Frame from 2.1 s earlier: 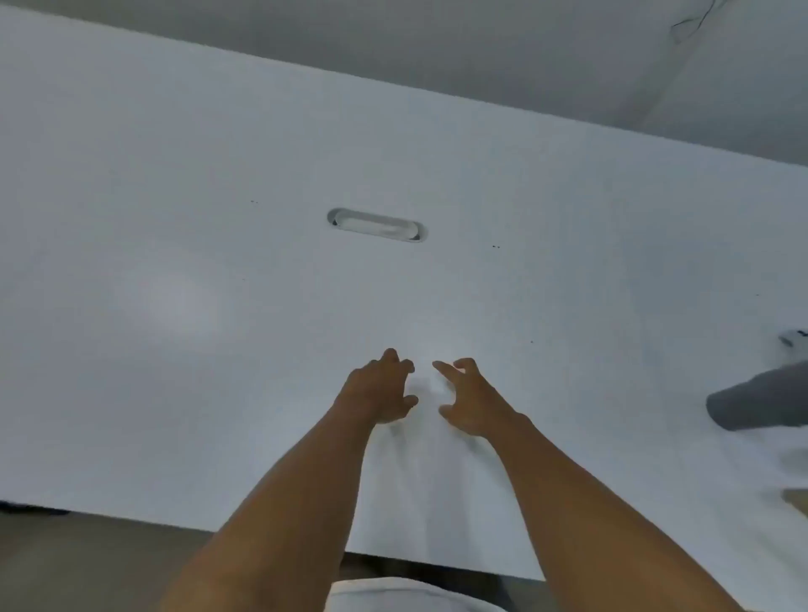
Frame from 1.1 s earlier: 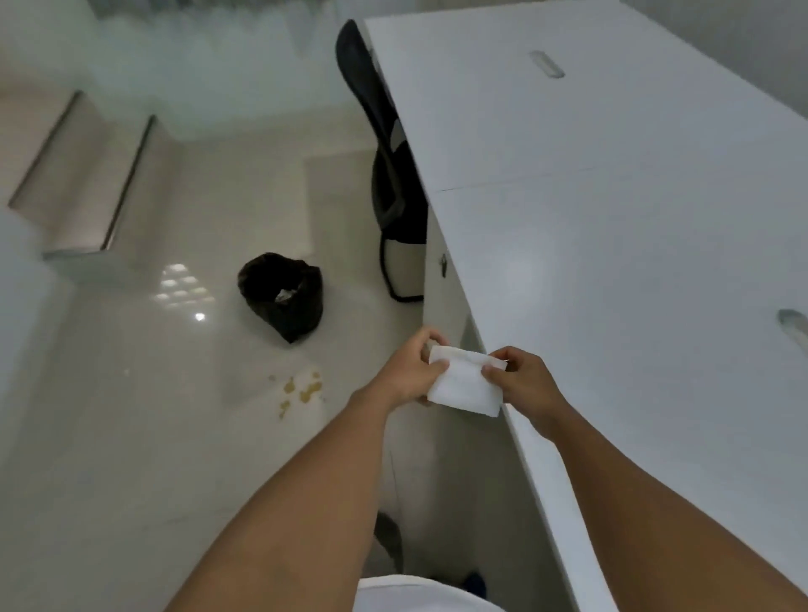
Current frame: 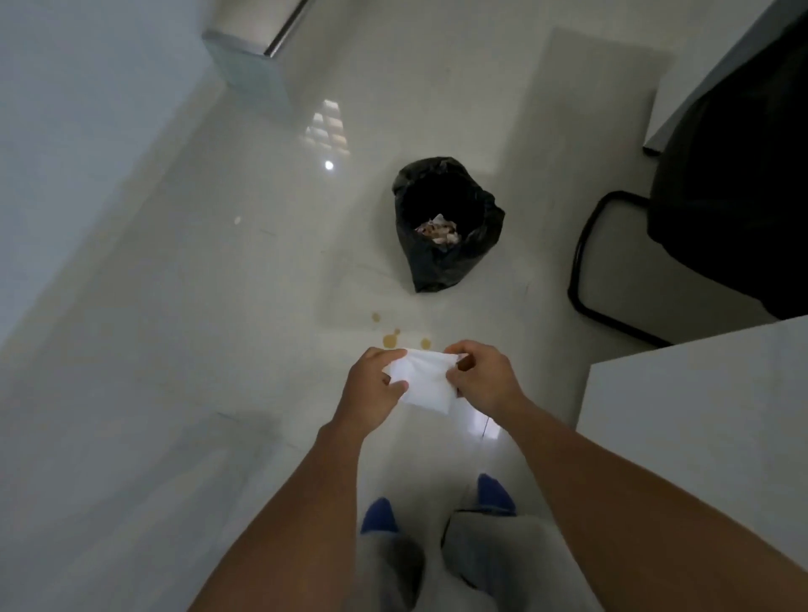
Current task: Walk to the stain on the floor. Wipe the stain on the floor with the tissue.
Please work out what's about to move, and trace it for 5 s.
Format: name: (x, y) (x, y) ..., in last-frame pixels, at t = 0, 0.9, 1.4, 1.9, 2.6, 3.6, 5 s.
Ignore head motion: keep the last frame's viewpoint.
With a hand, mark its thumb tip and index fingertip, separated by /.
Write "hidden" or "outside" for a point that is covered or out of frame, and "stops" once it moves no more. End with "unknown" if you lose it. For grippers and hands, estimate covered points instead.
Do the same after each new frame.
white paper tissue: (425, 379) (426, 340) (419, 339) (418, 365) (459, 338) (454, 368) (405, 369)
left hand: (404, 385)/(403, 354) (413, 340)/(412, 325) (358, 373)/(350, 360) (365, 385)/(344, 366) (371, 389)/(345, 370) (375, 390)/(346, 371) (368, 391)/(341, 369)
right hand: (452, 374)/(445, 361) (443, 336)/(444, 322) (410, 352)/(415, 332) (405, 384)/(414, 359) (435, 347)/(459, 331) (432, 385)/(454, 362) (389, 391)/(403, 361)

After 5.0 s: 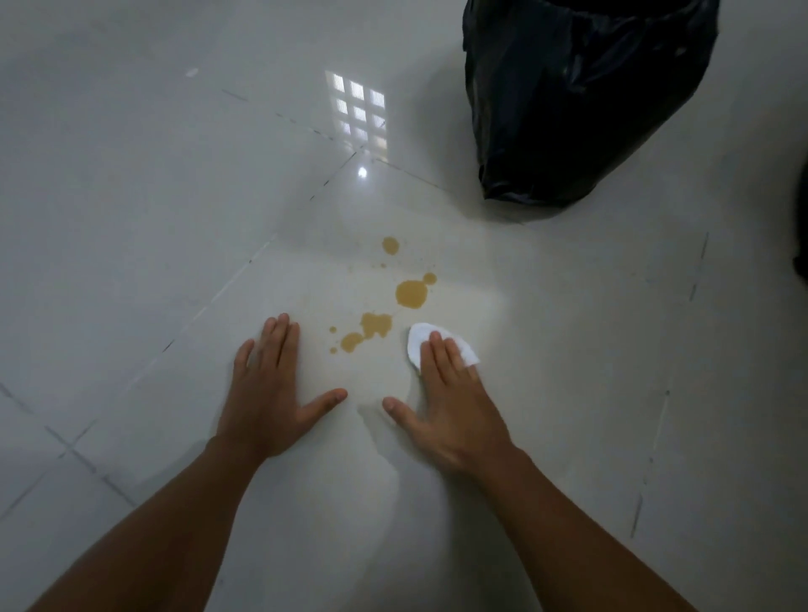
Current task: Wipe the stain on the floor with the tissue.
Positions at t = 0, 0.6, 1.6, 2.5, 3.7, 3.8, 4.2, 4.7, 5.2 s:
white paper tissue: (439, 348) (452, 283) (351, 219) (330, 235) (421, 281) (403, 277) (345, 311) (333, 309) (413, 325)
left hand: (341, 390)/(291, 332) (341, 386)/(294, 329) (339, 380)/(294, 324) (342, 383)/(293, 322) (338, 415)/(289, 324) (340, 414)/(289, 323) (335, 406)/(274, 327) (322, 415)/(272, 325) (324, 409)/(273, 326)
right hand: (391, 393)/(435, 333) (398, 316)/(447, 274) (319, 245)/(346, 216) (322, 259)/(322, 230) (414, 303)/(410, 270) (377, 309)/(389, 270) (338, 339)/(347, 299) (319, 339)/(329, 300) (357, 357)/(406, 314)

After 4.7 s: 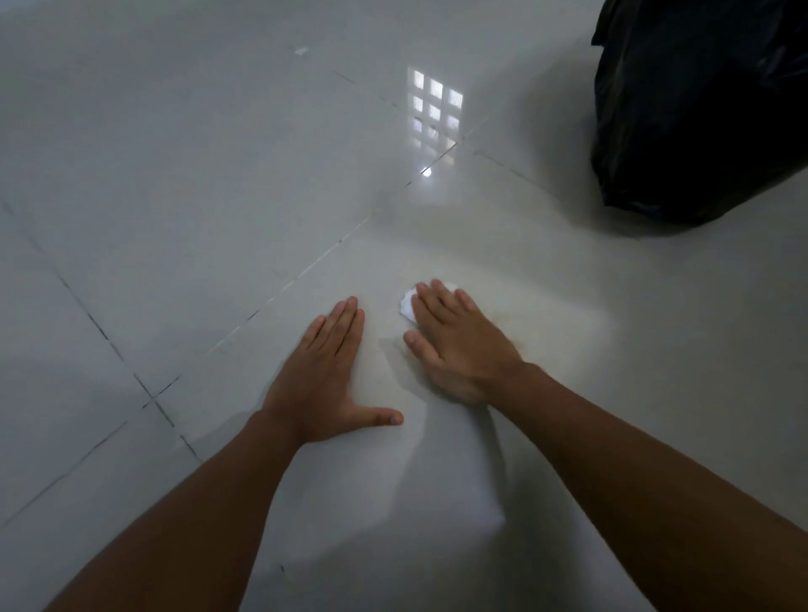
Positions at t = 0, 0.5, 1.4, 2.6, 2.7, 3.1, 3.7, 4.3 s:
white paper tissue: (424, 304) (513, 335) (490, 403) (524, 585) (618, 516) (527, 436) (399, 438) (462, 330)
left hand: (402, 415)/(358, 311) (405, 409)/(358, 312) (405, 417)/(364, 325) (414, 480)/(375, 366) (414, 478)/(373, 365) (399, 482)/(368, 357) (378, 467)/(336, 351) (378, 463)/(328, 345)
right hand: (409, 334)/(418, 294) (451, 360)/(502, 322) (484, 446)/(481, 397) outside/(507, 569) (616, 575)/(612, 492) (524, 482)/(516, 433) (403, 499)/(381, 439) (449, 362)/(455, 321)

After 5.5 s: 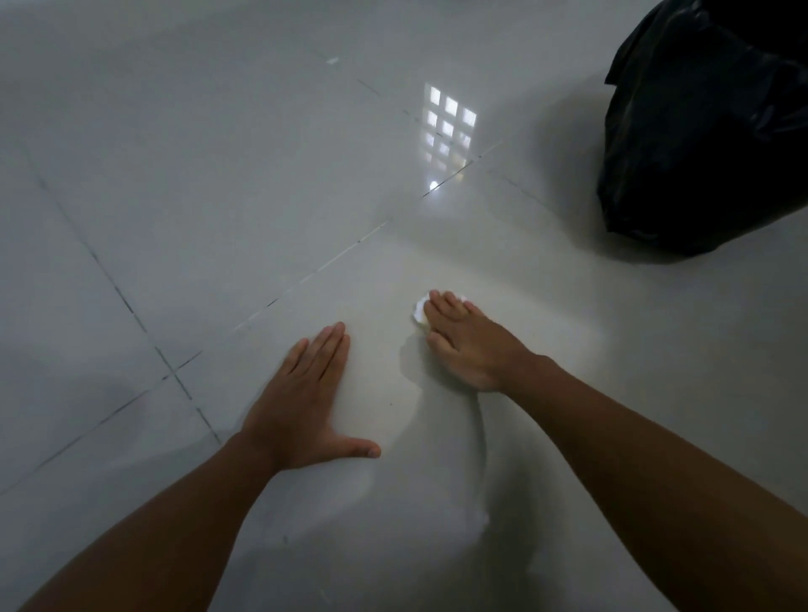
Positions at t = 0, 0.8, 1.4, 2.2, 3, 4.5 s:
white paper tissue: (434, 310) (427, 366) (404, 291) (495, 369) (511, 364) (516, 381)
left hand: (380, 449)/(343, 337) (380, 434)/(344, 333) (368, 401)/(345, 337) stops
right hand: (432, 331)/(427, 298) (434, 404)/(415, 364) (402, 315)/(391, 285) (510, 363)/(500, 345) (552, 346)/(543, 338) (527, 401)/(520, 390)

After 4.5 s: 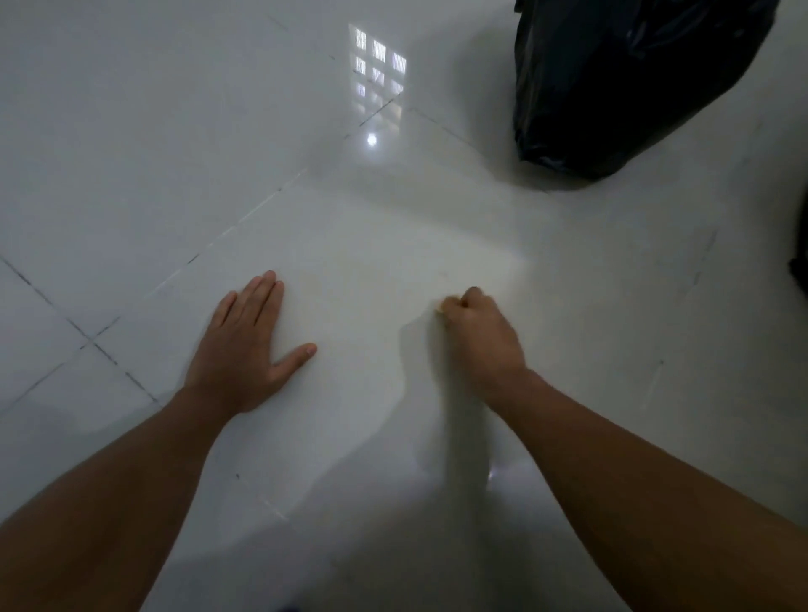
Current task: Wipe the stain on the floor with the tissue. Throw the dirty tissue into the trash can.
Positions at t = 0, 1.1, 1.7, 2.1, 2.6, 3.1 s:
white paper tissue: (444, 307) (465, 266) (504, 304) (434, 307) (377, 406) (507, 294)
left hand: (307, 345)/(278, 287) (309, 346)/(278, 287) (312, 344)/(280, 288) (310, 347)/(278, 289) (316, 342)/(276, 289) (388, 278)/(371, 252)
right hand: (455, 323)/(449, 315) (463, 275)/(461, 285) (513, 316)/(506, 317) (444, 317)/(441, 322) (390, 414)/(384, 412) (509, 299)/(508, 298)

